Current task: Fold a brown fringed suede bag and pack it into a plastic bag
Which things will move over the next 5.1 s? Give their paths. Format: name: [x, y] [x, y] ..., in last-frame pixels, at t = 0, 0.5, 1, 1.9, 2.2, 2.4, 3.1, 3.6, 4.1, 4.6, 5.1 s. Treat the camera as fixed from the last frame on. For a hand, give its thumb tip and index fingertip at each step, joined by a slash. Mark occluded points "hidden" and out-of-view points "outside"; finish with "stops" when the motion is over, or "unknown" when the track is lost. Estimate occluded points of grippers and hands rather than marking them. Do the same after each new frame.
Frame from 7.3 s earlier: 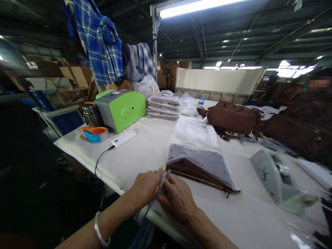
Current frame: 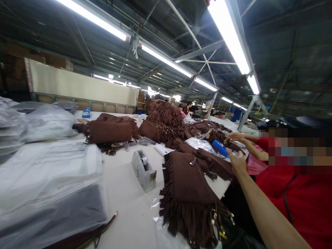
brown suede bag with plastic-wrapped strap: [54, 225] [54, 225] [54, 225] [54, 225] outside outside [43, 242] [32, 243] [28, 243] [17, 248] outside

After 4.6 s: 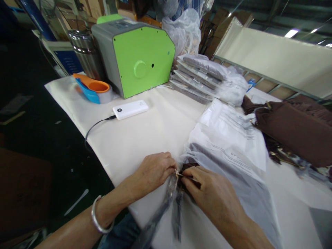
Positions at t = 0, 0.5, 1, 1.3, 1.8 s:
brown suede bag with plastic-wrapped strap: [220, 175] [230, 193] [232, 200] [234, 206] [234, 206]
brown paper hang tag with string: [188, 180] [192, 214] [188, 206] [189, 207] [190, 204]
left hand: [173, 169]/[175, 172] [168, 163]/[170, 165] [175, 172]/[174, 167] [174, 168]/[175, 170] [171, 168]/[170, 170]
right hand: [186, 177]/[184, 181] [181, 177]/[174, 171] [177, 170]/[174, 175] [178, 172]/[173, 175] [180, 172]/[175, 168]

